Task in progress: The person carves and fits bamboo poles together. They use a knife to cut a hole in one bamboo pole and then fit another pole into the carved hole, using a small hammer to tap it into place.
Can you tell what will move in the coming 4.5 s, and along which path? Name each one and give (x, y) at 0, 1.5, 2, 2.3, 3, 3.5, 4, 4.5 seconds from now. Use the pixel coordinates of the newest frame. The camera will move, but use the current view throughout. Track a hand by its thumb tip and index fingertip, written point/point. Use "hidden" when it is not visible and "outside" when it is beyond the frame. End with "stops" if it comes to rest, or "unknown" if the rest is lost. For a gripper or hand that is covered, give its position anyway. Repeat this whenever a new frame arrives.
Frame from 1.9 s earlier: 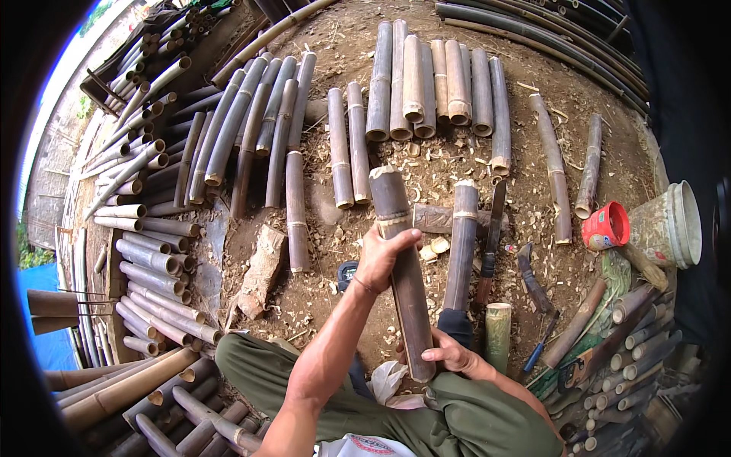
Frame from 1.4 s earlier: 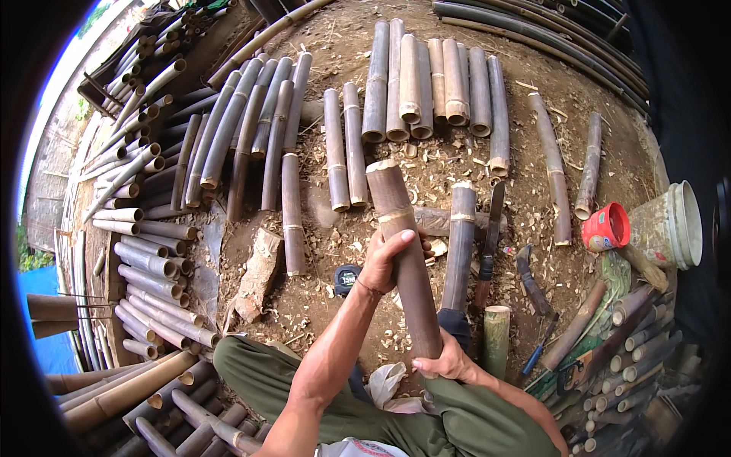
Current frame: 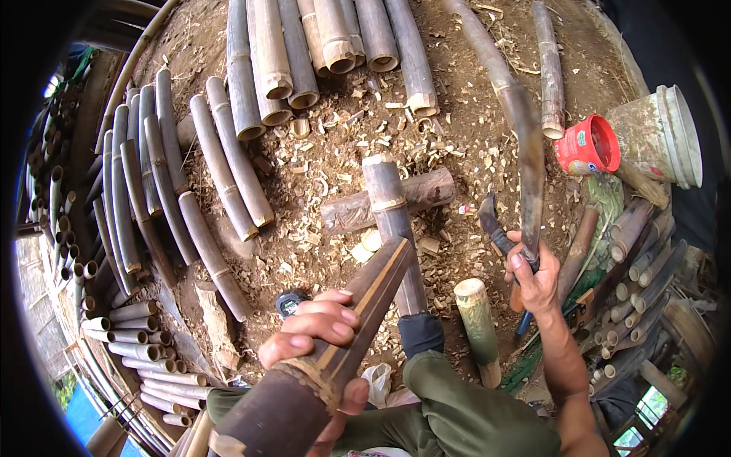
short brown bamboo tube with a slit: (326, 354) (217, 210) (210, 215) stops
machete with a wooden handle: (531, 200) (492, 231) (312, 195) (325, 209) (329, 236) stops
green bamboo mallet: (479, 328) (479, 328) (479, 328) (483, 315) (548, 207) (473, 202) (424, 214) (440, 163)
left hand: (383, 387)/(299, 341) (231, 228)/(202, 224) (341, 245)/(332, 237) (314, 243)/(300, 230) (321, 248)/(291, 249) stops
right hand: (514, 255)/(510, 239) (512, 278)/(520, 230) (469, 321)/(505, 290) (475, 353)/(500, 323) (542, 303)/(539, 231) (481, 290)/(500, 189) (471, 265)/(468, 194) (471, 216)/(485, 141)

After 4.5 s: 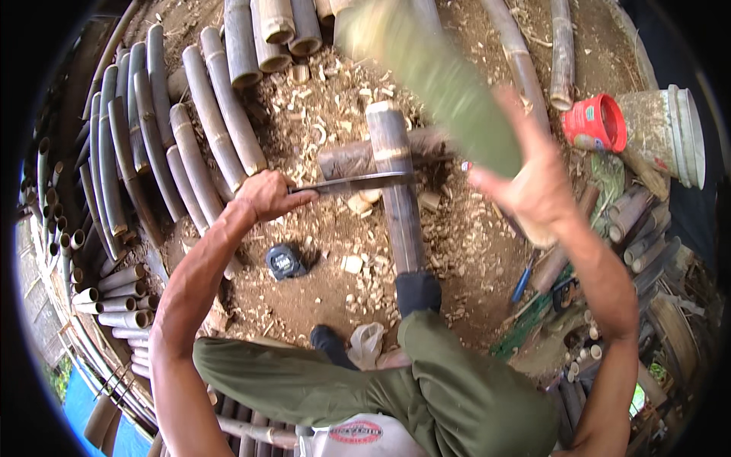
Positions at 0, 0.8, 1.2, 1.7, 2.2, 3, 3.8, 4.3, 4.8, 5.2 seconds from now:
machete with a wooden handle: (326, 187) (327, 185) (330, 217) (339, 246) (339, 244) (340, 231) (341, 226) (328, 225) (325, 184) (328, 189)
green bamboo mallet: (457, 103) (433, 144) (548, 155) (514, 165) (486, 166) (444, 275) (439, 331) (453, 317) (525, 187) (474, 128)
left hand: (316, 197)/(282, 206) (316, 192)/(279, 195) (316, 225)/(297, 225) (312, 260)/(305, 252) (311, 258)/(305, 250) (304, 243)/(303, 233) (303, 240)/(302, 230) (315, 232)/(293, 225) (314, 196)/(281, 194) (315, 199)/(275, 209)
right hand: (480, 167)/(498, 92) (462, 221)/(484, 140) (525, 232)/(540, 170) (510, 240)/(527, 170) (493, 247)/(513, 170) (482, 264)/(453, 243) (469, 299)/(445, 297) (496, 321)/(482, 279) (532, 270)/(547, 190) (483, 190)/(513, 108)

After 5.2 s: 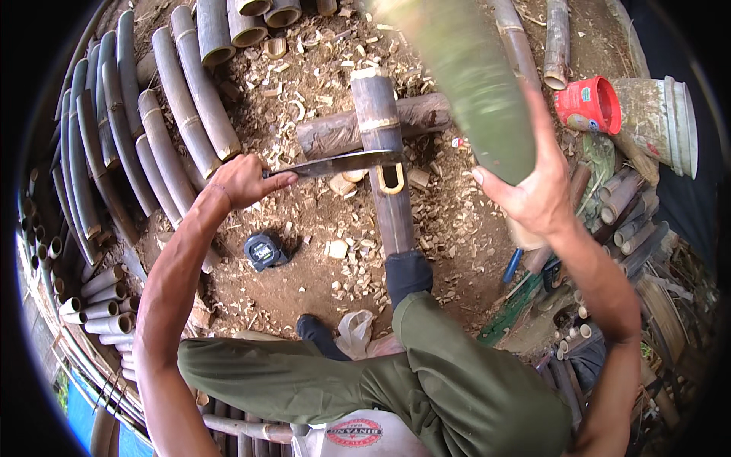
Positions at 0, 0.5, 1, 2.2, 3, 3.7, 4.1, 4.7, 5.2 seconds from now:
machete with a wooden handle: (308, 169) (308, 174) (320, 225) (319, 206) (308, 170) (262, 163) (258, 173) stops
green bamboo mallet: (485, 97) (420, 173) (483, 112) (435, 278) (436, 218) (479, 263) (461, 262) (475, 278) (475, 278)
left hand: (294, 180)/(252, 193) (301, 183)/(255, 196) (296, 243)/(286, 224) (286, 223)/(279, 206) (299, 179)/(270, 189) (278, 186)/(257, 185) (429, 233)/(444, 248) (415, 198)/(390, 185) (406, 219)/(382, 202)
right hand: (486, 168)/(523, 80) (473, 210)/(457, 143) (502, 198)/(533, 114) (458, 245)/(432, 261) (489, 262)/(486, 191) (468, 297)/(501, 267) (444, 303)/(473, 277) (476, 278)/(505, 254) (490, 178)/(493, 156)

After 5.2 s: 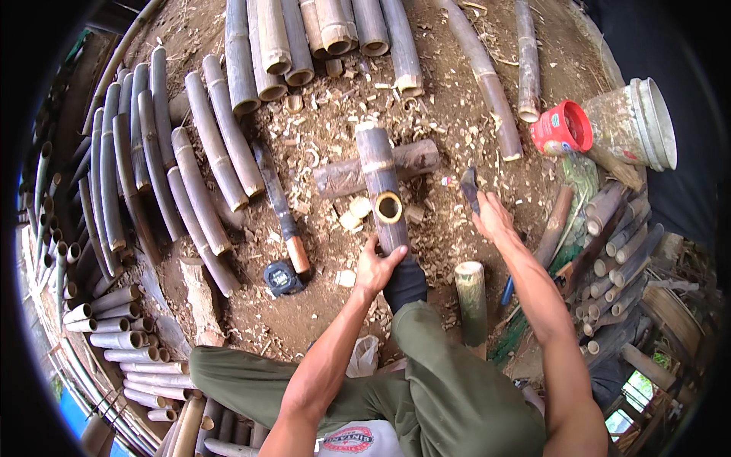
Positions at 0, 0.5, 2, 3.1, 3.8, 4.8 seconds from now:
curved carving knife with a dark handle: (476, 203) (449, 215) (421, 219) (378, 264) (398, 266) (379, 263)
left hand: (406, 248)/(385, 237) (417, 224)/(458, 225) (443, 296)/(423, 258) (354, 302)/(349, 281) (388, 310)/(378, 289) (382, 301)/(372, 295)
right hand: (479, 211)/(481, 191) (450, 236)/(439, 220) (411, 231)/(417, 241) (384, 252)/(376, 260) (395, 253)/(389, 258) (372, 260)/(376, 272)

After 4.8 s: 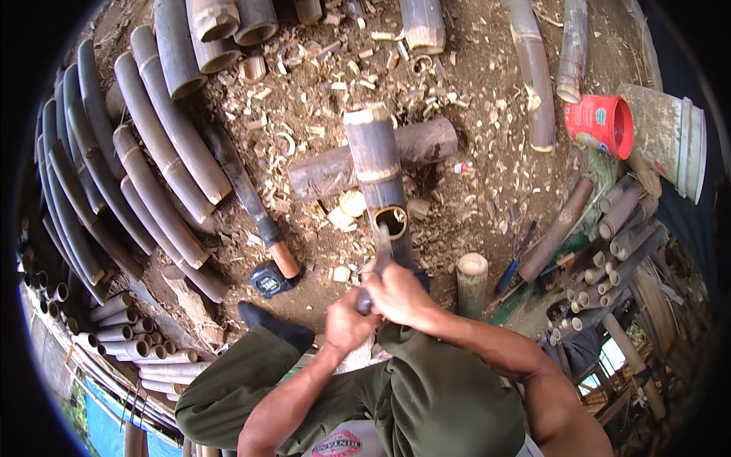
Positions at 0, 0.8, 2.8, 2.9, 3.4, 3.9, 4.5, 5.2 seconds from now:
curved carving knife with a dark handle: (375, 274) (409, 278) (409, 269) (396, 272) (436, 264) (430, 270) (417, 268) (430, 250)
left hand: (379, 308)/(368, 299) (406, 345)/(372, 306) (407, 255)/(419, 274) (394, 252)/(387, 269) (421, 244)/(445, 237) (418, 246)/(441, 245) (414, 248)/(422, 244) (448, 328)/(430, 276)
right hand: (367, 273)/(372, 279) (408, 286)/(390, 270) (414, 284)/(412, 261) (388, 284)/(393, 259) (458, 273)/(447, 253) (453, 277)/(442, 254) (423, 282)/(421, 251) (421, 259)/(427, 261)

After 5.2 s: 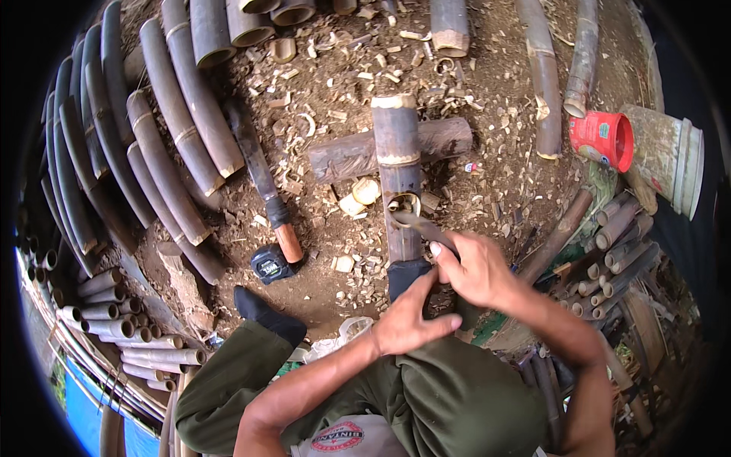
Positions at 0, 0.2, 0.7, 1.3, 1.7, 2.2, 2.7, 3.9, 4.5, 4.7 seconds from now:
curved carving knife with a dark handle: (445, 240) (398, 275) (390, 222) (366, 271) (420, 266) (385, 279) (382, 277) (387, 232) (467, 235) (447, 255)
left hand: (458, 319)/(441, 268) (389, 312)/(377, 280) (351, 229)/(342, 222) (338, 293)/(338, 278) (428, 302)/(409, 275) (354, 308)/(355, 287) (362, 305)/(360, 282) (354, 247)/(341, 249) (442, 225)/(464, 235) (431, 238)/(447, 260)
right hand: (438, 247)/(441, 251) (400, 252)/(393, 261) (418, 208)/(393, 208) (384, 260)/(372, 260) (412, 249)/(407, 251) (397, 265)/(387, 266) (395, 257)/(385, 262) (403, 231)/(383, 226) (471, 250)/(464, 235) (457, 264)/(449, 253)

